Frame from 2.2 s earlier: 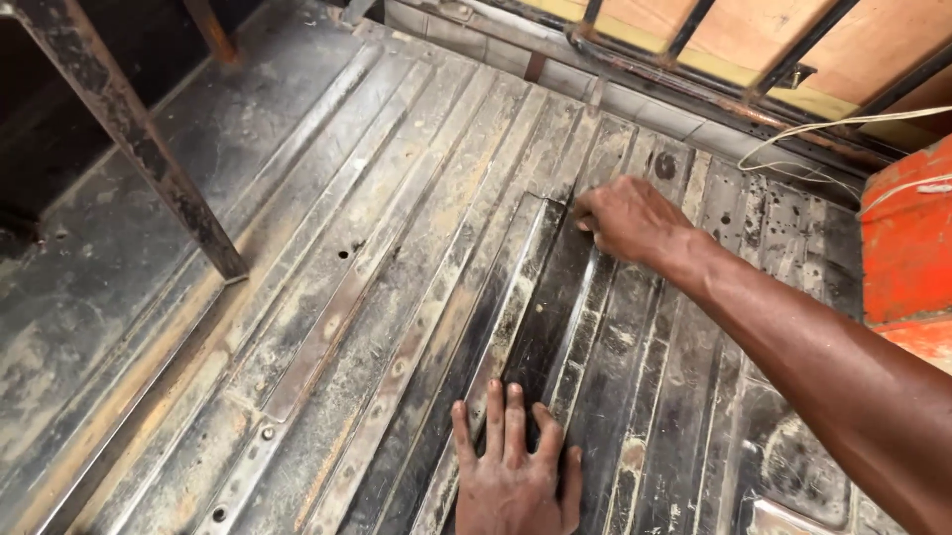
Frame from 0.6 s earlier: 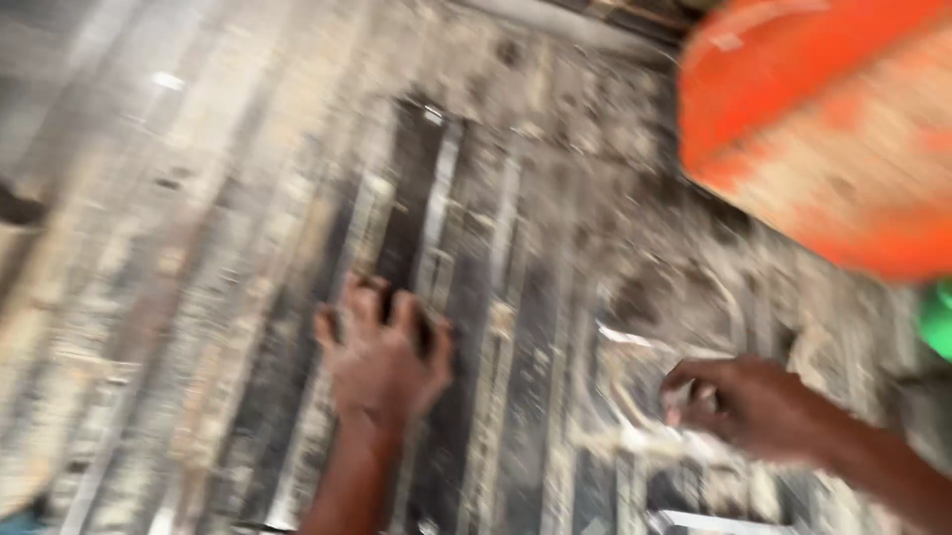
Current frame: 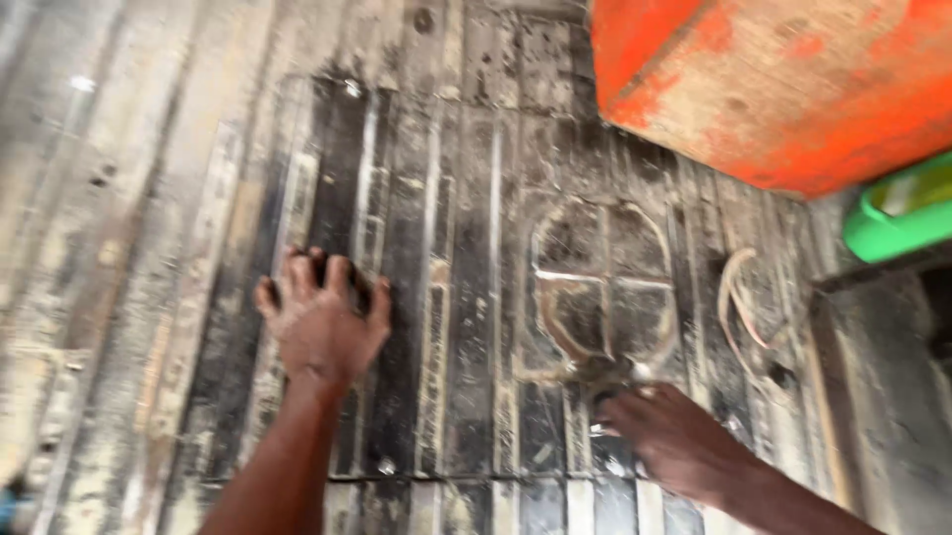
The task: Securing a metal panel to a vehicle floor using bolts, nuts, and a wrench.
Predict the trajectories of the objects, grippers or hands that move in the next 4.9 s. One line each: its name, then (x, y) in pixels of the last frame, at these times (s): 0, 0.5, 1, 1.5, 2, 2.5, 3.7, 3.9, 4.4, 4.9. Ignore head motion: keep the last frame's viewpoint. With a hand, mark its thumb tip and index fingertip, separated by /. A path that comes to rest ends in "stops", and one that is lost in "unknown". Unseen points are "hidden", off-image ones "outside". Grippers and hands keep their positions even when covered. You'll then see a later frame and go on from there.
silver ring wrench: (654, 434) (479, 82) (359, 17) (381, 98) (424, 68) (378, 30) (382, 129) (388, 96) (354, 9) (401, 109)
left hand: (379, 288)/(341, 279) (361, 270)/(313, 235) (362, 279)/(323, 247) (374, 282)/(335, 250) (368, 280)/(325, 250) (368, 283)/(329, 252) (367, 284)/(330, 253) (366, 284)/(328, 250) (363, 286)/(325, 252) (367, 280)/(324, 243)
right hand: (624, 438)/(608, 419) (398, 86)/(433, 111) (344, 80)/(349, 89) (350, 90)/(372, 109) (355, 62)/(375, 79) (351, 89)/(372, 95) (349, 100)/(351, 113) (345, 65)/(350, 88) (369, 91)/(363, 91) (354, 65)/(358, 84)

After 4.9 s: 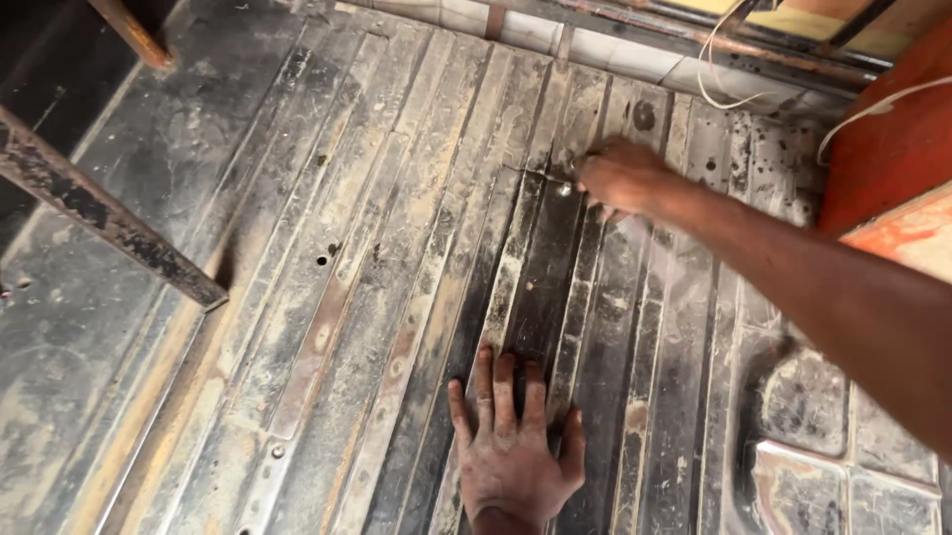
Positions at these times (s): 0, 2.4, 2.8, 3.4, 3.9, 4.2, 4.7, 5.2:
silver ring wrench: (617, 208) hidden hidden (591, 166) (610, 250) (587, 141) (564, 283) (609, 111)
left hand: (568, 419)/(524, 362) (571, 426)/(523, 372) (578, 420)/(532, 368) (599, 431)/(543, 377) (598, 437)/(543, 380) (602, 433)/(546, 376) (600, 428)/(550, 364) (598, 425)/(549, 365)

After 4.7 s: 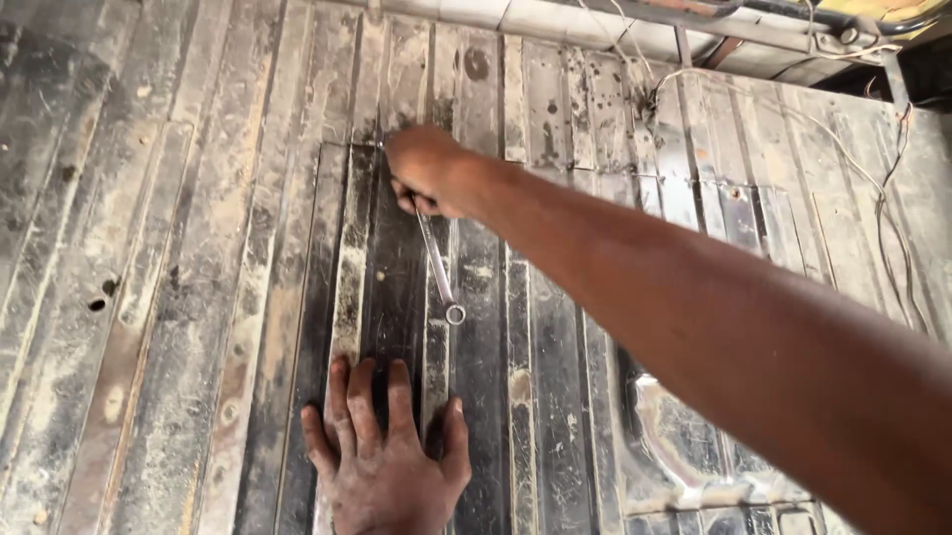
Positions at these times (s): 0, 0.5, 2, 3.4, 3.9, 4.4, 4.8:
silver ring wrench: (433, 253) (423, 62) (591, 237) (752, 499) stops
left hand: (450, 408)/(391, 355) (449, 405)/(391, 355) (451, 400)/(393, 352) (483, 479)/(393, 417) (572, 464)/(493, 404) (628, 410)/(559, 362) (616, 424)/(558, 372)
right hand: (424, 158)/(420, 146) (427, 158)/(396, 138) (533, 203)/(543, 226) outside outside outside (845, 202)/(827, 192)

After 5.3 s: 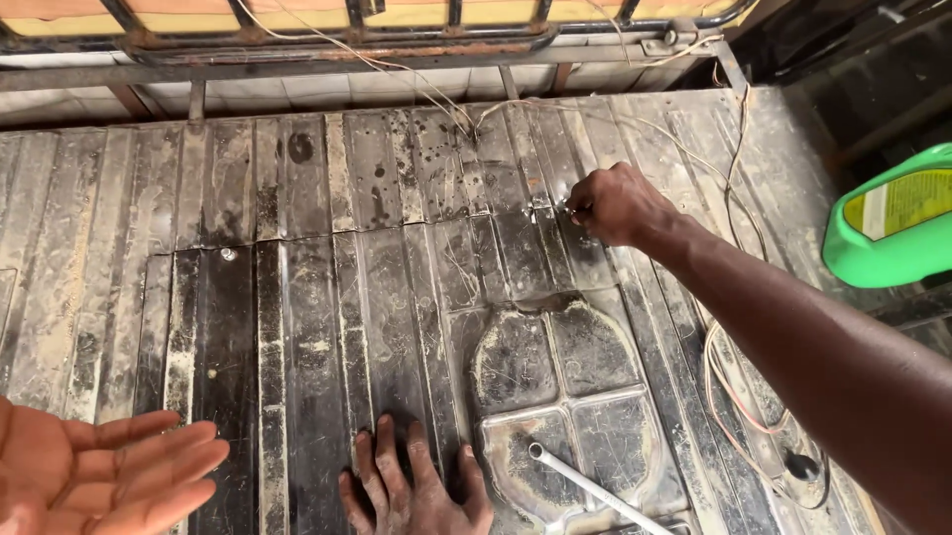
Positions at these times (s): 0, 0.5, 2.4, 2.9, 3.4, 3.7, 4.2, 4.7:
silver ring wrench: (604, 496) (604, 496) (604, 496) (604, 496) (604, 496) (608, 491) (632, 258) (633, 156)
left hand: (462, 456)/(411, 419) (464, 457)/(411, 416) (471, 453)/(417, 419) (469, 450)/(418, 415) (478, 456)/(424, 421) (481, 460)/(426, 421) (478, 459)/(424, 422) (474, 457)/(421, 418)

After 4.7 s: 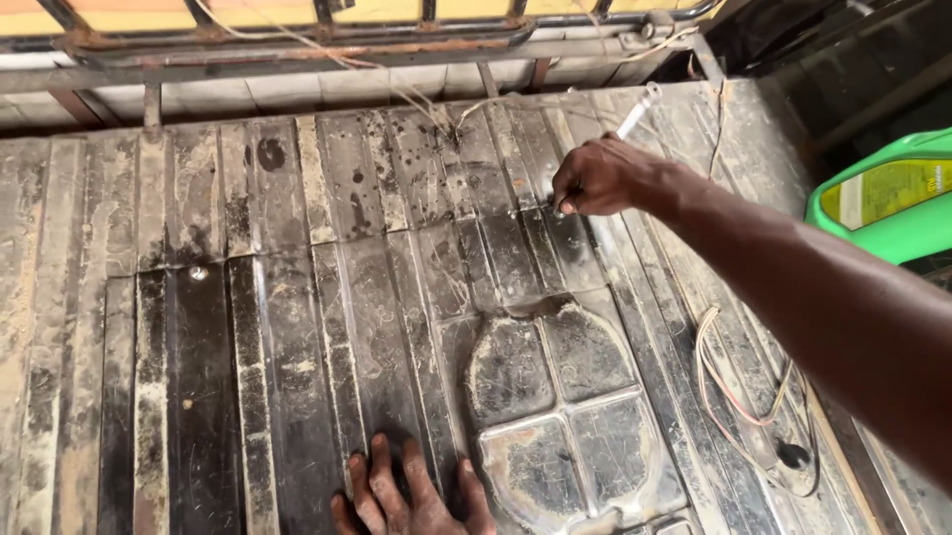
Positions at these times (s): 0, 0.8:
silver ring wrench: (613, 146) (525, 243)
right hand: (574, 195)/(561, 211) (482, 307)/(487, 289)

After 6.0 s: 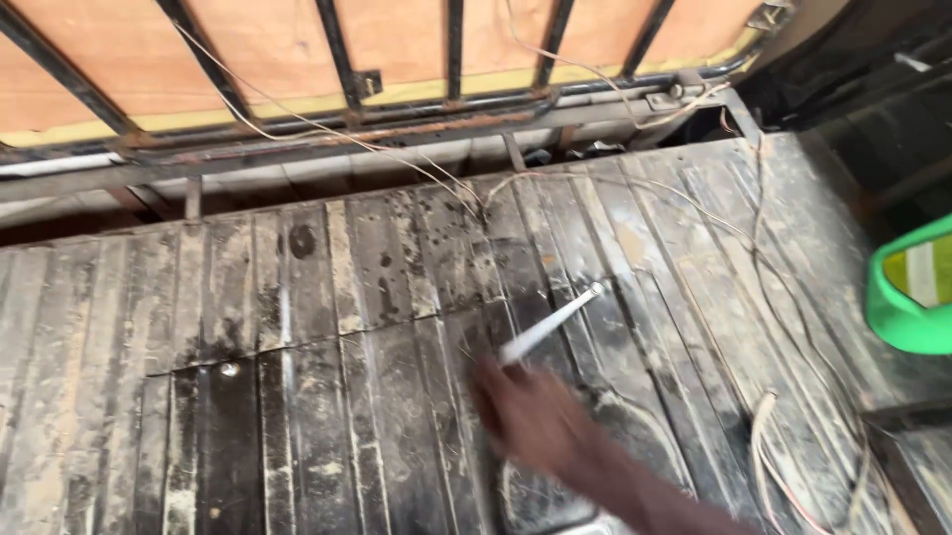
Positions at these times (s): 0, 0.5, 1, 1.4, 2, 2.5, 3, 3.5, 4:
silver ring wrench: (546, 325) (633, 245) (528, 343) (608, 230) (661, 356) (520, 285) (534, 304) (551, 329) (639, 237)
silver bolt: (599, 288) (587, 282) (570, 293) (611, 282) (615, 285) hidden hidden (600, 301) (587, 277)
right hand: (493, 386)/(486, 366) (681, 199)/(689, 208) (489, 413)/(485, 390) (593, 156)/(600, 161) (701, 427)/(708, 401) (412, 282)/(433, 261) unknown

